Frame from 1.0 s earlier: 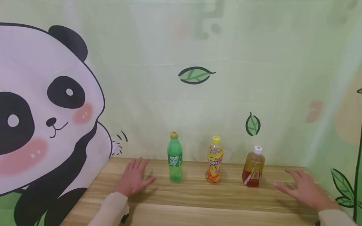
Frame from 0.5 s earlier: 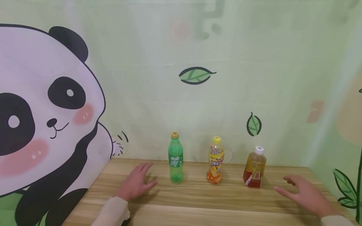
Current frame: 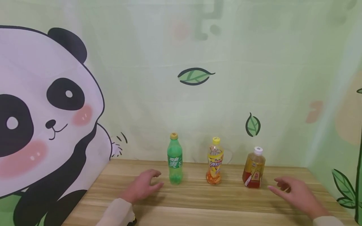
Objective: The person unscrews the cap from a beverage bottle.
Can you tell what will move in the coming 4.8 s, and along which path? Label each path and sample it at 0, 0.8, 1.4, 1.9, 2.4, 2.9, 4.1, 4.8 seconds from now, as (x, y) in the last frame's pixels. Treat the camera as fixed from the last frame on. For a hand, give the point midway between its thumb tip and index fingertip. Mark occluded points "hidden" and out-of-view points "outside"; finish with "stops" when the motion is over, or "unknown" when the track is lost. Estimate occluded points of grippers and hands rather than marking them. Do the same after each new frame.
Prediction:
left hand: (162, 173) (178, 177) (191, 171) (198, 171) (201, 168) (206, 162) (214, 158) (214, 160)
right hand: (262, 179) (241, 174) (228, 162) (222, 153) (220, 144) (216, 138) (211, 138) (209, 140)

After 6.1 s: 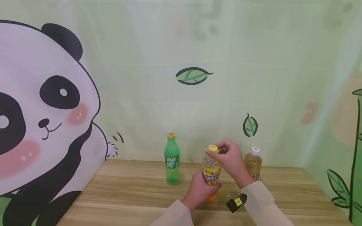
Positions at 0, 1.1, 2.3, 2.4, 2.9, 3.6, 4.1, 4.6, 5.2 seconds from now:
iced tea bottle with yellow label: (212, 176) (208, 191) (209, 195) stops
yellow bottle cap: (213, 149) (210, 162) (211, 164) stops
left hand: (213, 171) (212, 183) (212, 189) stops
right hand: (206, 147) (202, 159) (203, 162) (203, 163) (202, 162) (198, 160) (198, 161) (200, 161) (201, 161)

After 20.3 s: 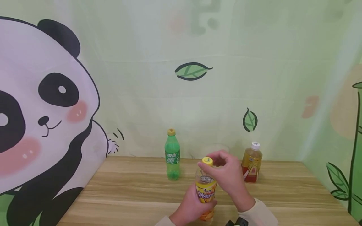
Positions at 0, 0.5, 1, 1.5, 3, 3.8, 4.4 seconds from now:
iced tea bottle with yellow label: (206, 190) (206, 189) (206, 190) (206, 189) (206, 189) (204, 169) (208, 164)
yellow bottle cap: (207, 161) (207, 161) (208, 160) (208, 161) (210, 155) (210, 177) (209, 199)
left hand: (210, 184) (210, 184) (210, 184) (211, 184) (210, 183) (206, 163) (209, 160)
right hand: (199, 157) (199, 156) (199, 153) (200, 156) (202, 150) (203, 172) (203, 193)

